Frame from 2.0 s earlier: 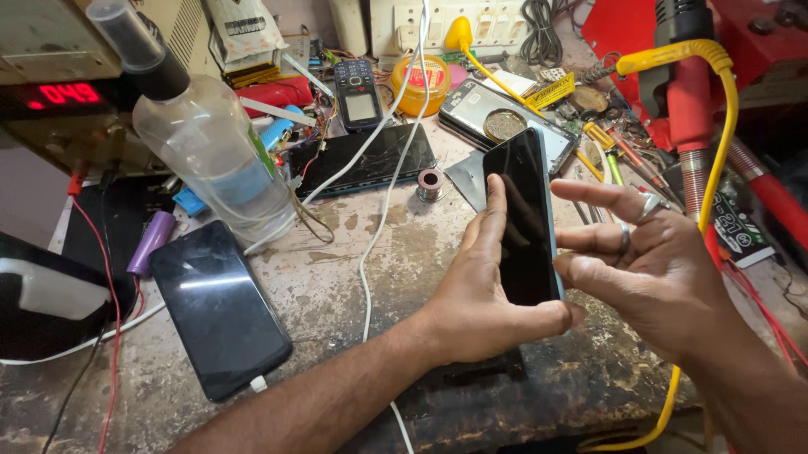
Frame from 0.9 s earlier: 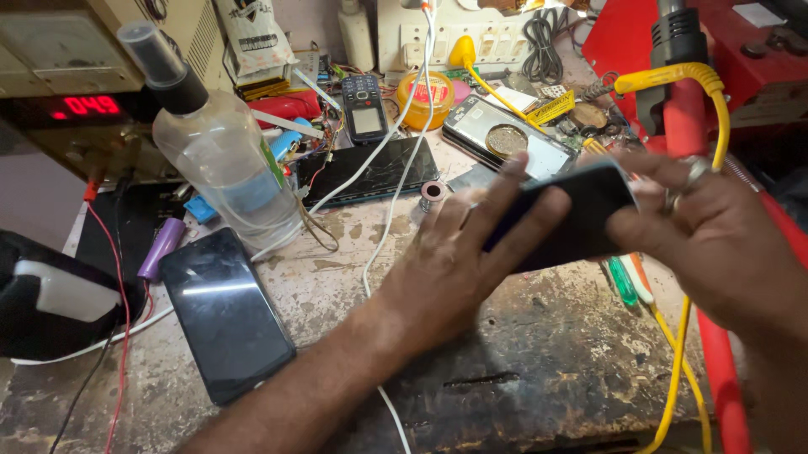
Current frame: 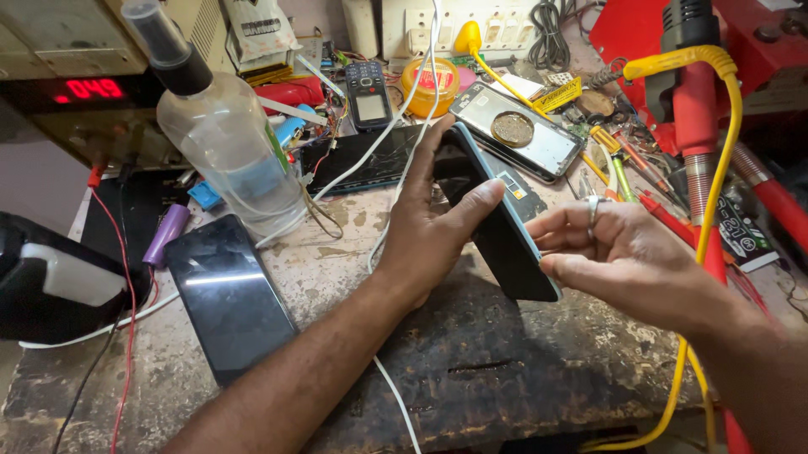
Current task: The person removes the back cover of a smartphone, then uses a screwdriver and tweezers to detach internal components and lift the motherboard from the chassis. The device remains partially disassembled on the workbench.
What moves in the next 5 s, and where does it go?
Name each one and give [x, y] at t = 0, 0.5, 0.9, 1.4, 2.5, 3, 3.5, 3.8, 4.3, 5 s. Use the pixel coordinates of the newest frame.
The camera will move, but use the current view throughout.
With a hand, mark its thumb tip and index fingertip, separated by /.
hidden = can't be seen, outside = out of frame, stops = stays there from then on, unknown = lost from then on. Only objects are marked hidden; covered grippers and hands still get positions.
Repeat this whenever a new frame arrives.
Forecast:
black smartphone body: [496, 217] [509, 210] [515, 205] [520, 203] [531, 206] [520, 207] [516, 201] [520, 205] [511, 209] [504, 197]
light blue phone back cover: [508, 208] [526, 204] [536, 197] [534, 194] [543, 196] [531, 197] [528, 193] [530, 193] [517, 197] [511, 189]
left hand: [498, 188]/[455, 117] [517, 184]/[471, 113] [526, 177]/[473, 108] [523, 171]/[466, 110] [583, 260]/[483, 181] [568, 264]/[468, 186] [562, 252]/[476, 187] [556, 249]/[472, 193] [549, 250]/[481, 198] [539, 237]/[459, 190]
right hand: [545, 266]/[522, 246] [558, 266]/[538, 236] [576, 277]/[544, 229] [581, 278]/[564, 210] [594, 284]/[633, 207] [575, 278]/[608, 207] [572, 270]/[600, 192] [570, 271]/[615, 188] [556, 284]/[590, 206] [544, 283]/[552, 211]

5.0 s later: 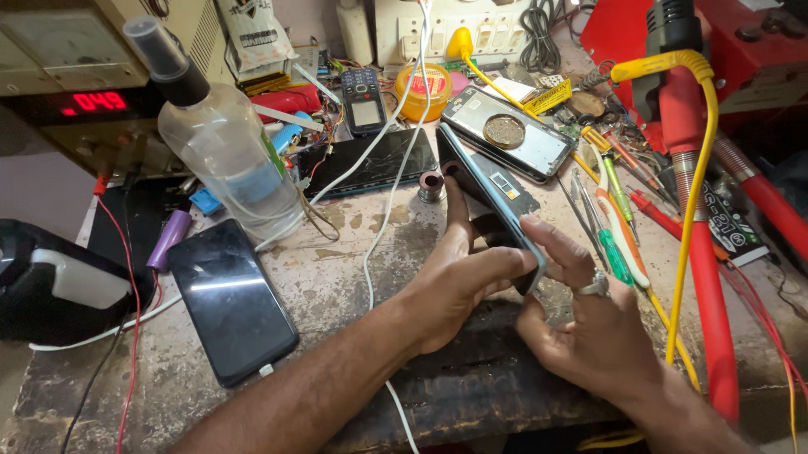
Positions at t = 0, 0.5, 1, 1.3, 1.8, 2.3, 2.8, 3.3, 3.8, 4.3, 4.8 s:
black smartphone body: [487, 208] [542, 228] [558, 237] [544, 221] [529, 230] [533, 232] [524, 225] [556, 227] [568, 224] [574, 224] [554, 223]
light blue phone back cover: [495, 199] [545, 183] [615, 220] [589, 193] [567, 198] [575, 211] [559, 195] [595, 195] [601, 182] [613, 187] [582, 180]
left hand: [520, 255]/[443, 199] [541, 290]/[499, 159] [572, 308]/[539, 174] [578, 309]/[528, 147] [573, 289]/[521, 156] [581, 309]/[528, 171] [576, 282]/[519, 137] [612, 288]/[556, 154] [618, 284]/[561, 148] [611, 279]/[567, 158] [593, 260]/[531, 151]
right hand: [531, 304]/[538, 225] [597, 300]/[611, 192] [639, 286]/[642, 188] [621, 250]/[643, 169] [589, 231]/[584, 154] [608, 83]/[571, 159] [593, 153]/[553, 157] [638, 247]/[616, 199] [622, 249]/[623, 189] [576, 300]/[662, 193] [536, 304]/[564, 248]

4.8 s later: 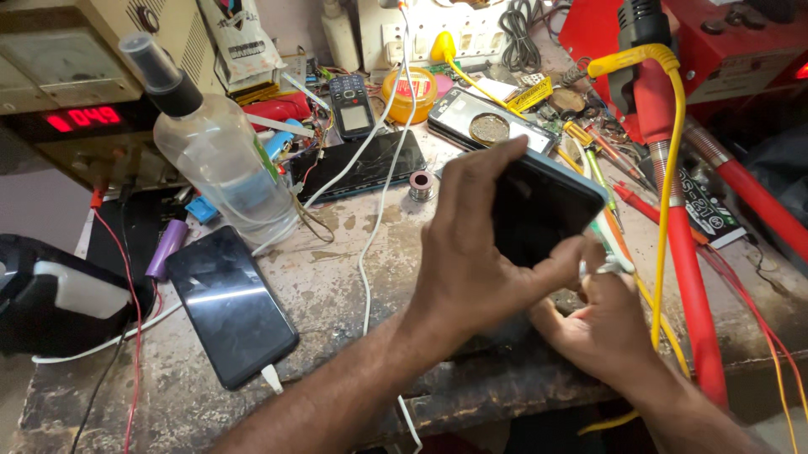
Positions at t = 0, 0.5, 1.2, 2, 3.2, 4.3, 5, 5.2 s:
black smartphone body: [540, 214] [478, 222] [491, 238] [495, 251] [476, 254] [470, 268] [480, 267] [475, 262]
light blue phone back cover: [563, 173] [497, 219] [516, 234] [522, 244] [509, 259] [513, 268] [519, 269] [511, 262]
left hand: [576, 245]/[514, 148] [474, 172]/[439, 132] [509, 227]/[440, 154] [516, 249]/[442, 164] [517, 237]/[426, 164] [516, 230]/[463, 161] [524, 236]/[467, 161] [513, 220]/[462, 150]
right hand: [529, 292]/[552, 238] [514, 290]/[490, 234] [537, 271]/[493, 248] [541, 274]/[506, 253] [505, 267]/[472, 226] [515, 287]/[468, 219] [522, 290]/[487, 215] [521, 278]/[481, 213]

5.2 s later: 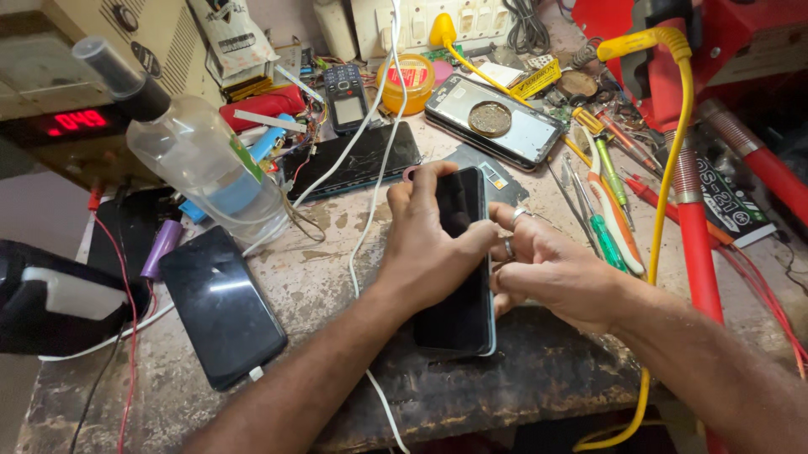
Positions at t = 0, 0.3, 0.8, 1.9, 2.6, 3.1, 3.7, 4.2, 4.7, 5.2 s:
black smartphone body: [457, 262] [448, 241] [439, 242] [439, 245] [452, 259] [446, 302] [432, 300] [439, 288] [449, 280] [454, 282]
light blue phone back cover: [489, 262] [461, 242] [442, 247] [495, 252] [567, 153] [559, 120] [535, 125] [540, 131] [527, 127] [527, 127]
left hand: [489, 226]/[447, 161] [453, 198]/[440, 146] [440, 199]/[440, 154] [427, 197]/[442, 154] [431, 201]/[450, 161] [481, 255]/[481, 237] [464, 275]/[446, 238] [484, 289]/[447, 229] [505, 318]/[485, 224] [495, 339]/[472, 215]
right hand: [496, 277]/[466, 217] [476, 278]/[450, 219] [448, 301]/[444, 235] [511, 284]/[494, 228] [577, 185]/[564, 146] [577, 123]/[565, 106] [524, 182]/[567, 101] [546, 193]/[576, 117] [633, 244]/[632, 221] [626, 178]/[618, 180]

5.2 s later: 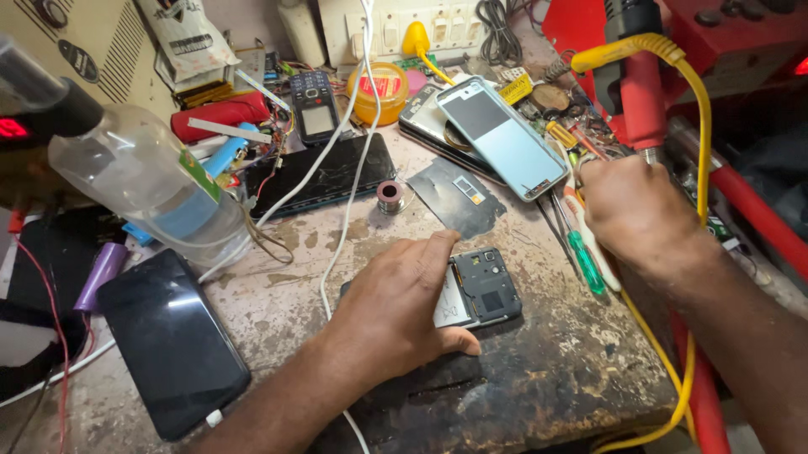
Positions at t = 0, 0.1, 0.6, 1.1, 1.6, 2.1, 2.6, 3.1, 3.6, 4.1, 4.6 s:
black smartphone body: [434, 300] [433, 297] [425, 301] [405, 297] [403, 296] [401, 294] [400, 295] [402, 294] [403, 293] [397, 260] [398, 254]
slim lime-green precision screwdriver: [574, 161] [574, 161] [560, 171] hidden [322, 100] [328, 102] [340, 114] [361, 122] [362, 110] [398, 98] [368, 103]
left hand: [477, 358]/[450, 230] [470, 355]/[449, 233] [455, 358]/[450, 268] [434, 355]/[430, 261] [447, 356]/[431, 253] [444, 358]/[428, 256] [442, 356]/[427, 256] [442, 355]/[429, 259] [442, 352]/[428, 258] [422, 297]/[409, 224] [422, 296]/[415, 227]
right hand: [597, 189]/[590, 191] [595, 182]/[587, 181] [572, 196]/[581, 177] [514, 198]/[535, 109] [495, 227]/[515, 166] [493, 230]/[511, 170] [478, 237]/[511, 170] [472, 243]/[508, 184] [481, 237]/[503, 179] [551, 175]/[587, 105] [453, 292]/[443, 271]

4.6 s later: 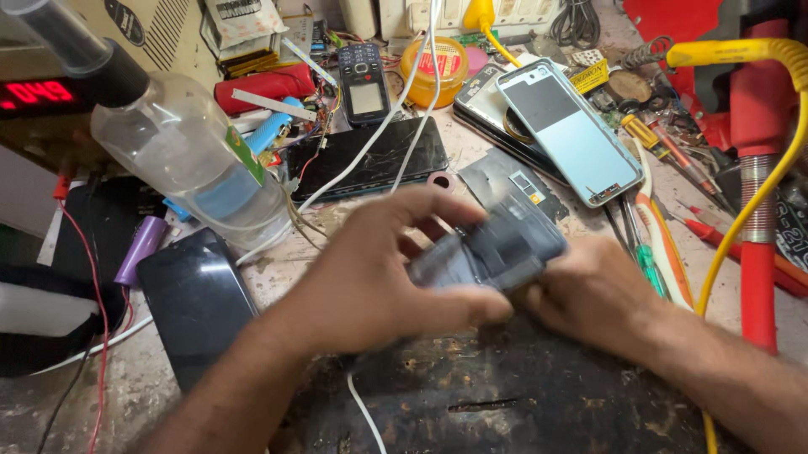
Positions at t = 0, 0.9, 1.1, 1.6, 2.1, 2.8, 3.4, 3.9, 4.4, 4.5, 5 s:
black smartphone body: [461, 262] [473, 317] stops
slim lime-green precision screwdriver: [637, 176] [587, 214] [575, 213] [568, 219] [548, 230] [552, 228] [560, 220] [563, 216] [593, 207] [584, 212] [583, 215]
left hand: [490, 317]/[478, 231] [518, 395]/[502, 264] [517, 396]/[501, 267] [514, 393]/[489, 268] [512, 390]/[492, 266] [511, 392]/[489, 272] [524, 280]/[520, 267] [525, 274]/[521, 269] [522, 262]/[512, 269] [521, 260]/[511, 262] [514, 351]/[491, 266]
right hand: [506, 302]/[496, 277] [581, 230]/[628, 168] [569, 232]/[614, 176] [561, 236]/[605, 179] [539, 264]/[568, 202] [546, 255]/[574, 199] [553, 250]/[586, 193] [547, 252]/[588, 178] [575, 229]/[628, 150] [569, 243]/[619, 165] [566, 246]/[612, 176]

